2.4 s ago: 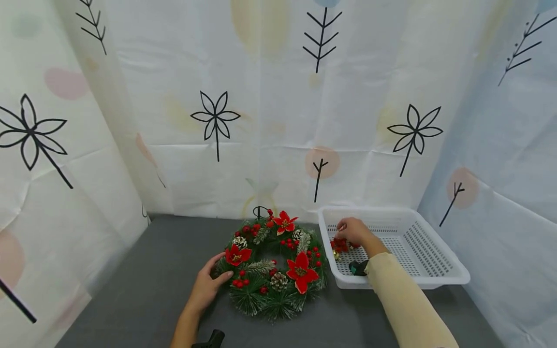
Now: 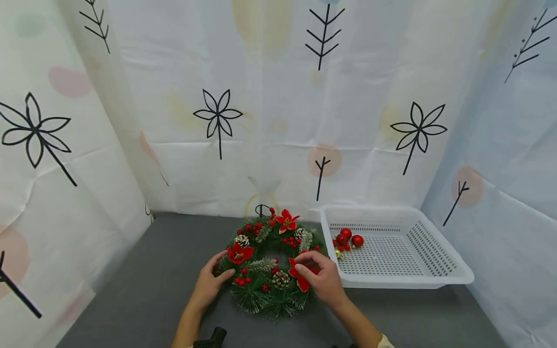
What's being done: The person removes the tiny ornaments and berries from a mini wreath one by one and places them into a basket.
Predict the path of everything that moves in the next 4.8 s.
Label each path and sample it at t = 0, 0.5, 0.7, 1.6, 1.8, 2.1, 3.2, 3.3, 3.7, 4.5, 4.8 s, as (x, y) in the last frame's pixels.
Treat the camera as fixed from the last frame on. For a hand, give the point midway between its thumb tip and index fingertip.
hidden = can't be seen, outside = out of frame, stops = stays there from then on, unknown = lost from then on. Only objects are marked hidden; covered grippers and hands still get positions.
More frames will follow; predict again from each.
right hand: (295, 265) (272, 255) (266, 246) (261, 228) (261, 228) (261, 226) (256, 227) stops

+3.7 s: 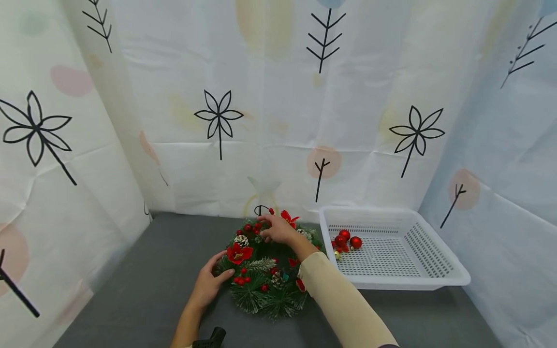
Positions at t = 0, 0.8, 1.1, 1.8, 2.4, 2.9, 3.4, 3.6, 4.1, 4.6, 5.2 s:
tiny bright red ornament: hidden hidden hidden hidden (262, 225) (262, 224) (263, 222) (262, 222) (263, 215) (269, 203) (281, 187)
right hand: (257, 227) (255, 228) (255, 228) (255, 231) (255, 232) (256, 229) (258, 227) (258, 227) (260, 217) (267, 207) (279, 189)

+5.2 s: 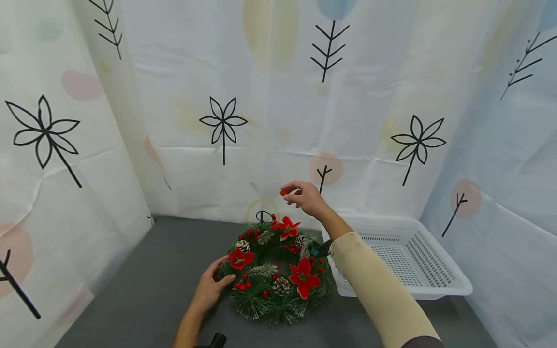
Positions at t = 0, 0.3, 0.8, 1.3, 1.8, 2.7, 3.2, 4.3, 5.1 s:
tiny bright red ornament: (284, 192) (296, 189) (315, 195) (325, 205) (329, 213) (337, 234) (344, 244) (345, 261) (345, 261)
right hand: (281, 194) (294, 191) (312, 196) (323, 206) (328, 214) (336, 237) (345, 247) (355, 255) (348, 244)

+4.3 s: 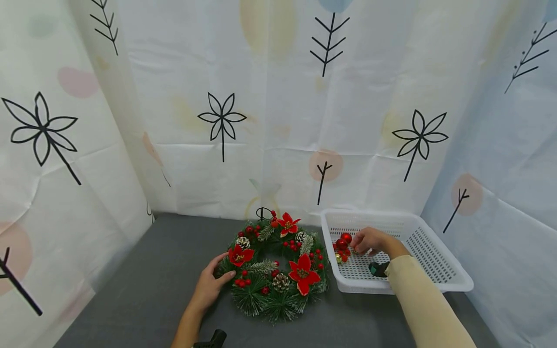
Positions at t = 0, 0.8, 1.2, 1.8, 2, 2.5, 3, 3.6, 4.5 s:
right hand: (355, 252) (349, 241) (345, 235) (338, 237) (335, 235) (318, 237) (292, 241) (265, 240) (252, 226)

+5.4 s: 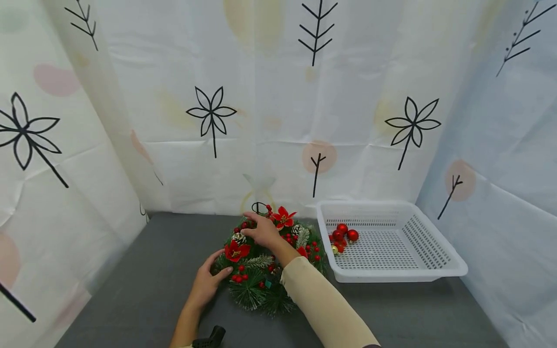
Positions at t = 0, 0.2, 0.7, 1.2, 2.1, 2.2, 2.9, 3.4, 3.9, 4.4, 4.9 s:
dark red ball ornament: (245, 225) (245, 225) (245, 226) (245, 226) (249, 215) (252, 212) (268, 186) (286, 174) (301, 173) (312, 184) (324, 195)
right hand: (240, 223) (240, 226) (240, 228) (240, 229) (246, 217) (249, 214) (265, 188) (283, 175) (299, 174) (310, 185) (321, 195)

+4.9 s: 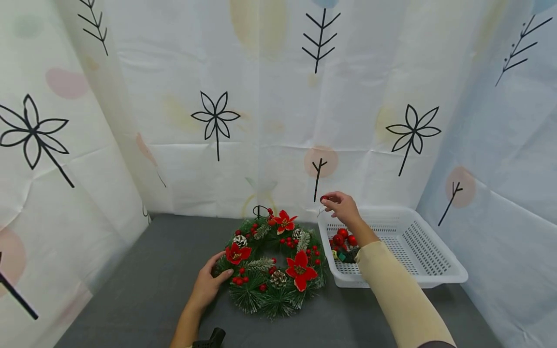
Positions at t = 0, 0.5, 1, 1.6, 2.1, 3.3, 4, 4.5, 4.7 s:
dark red ball ornament: (325, 199) (333, 210) (339, 220) (346, 233) (349, 239) (349, 244) (349, 244) hidden hidden
right hand: (322, 199) (332, 210) (339, 221) (343, 234) (347, 237) (343, 217) (329, 209) (311, 210) (306, 212)

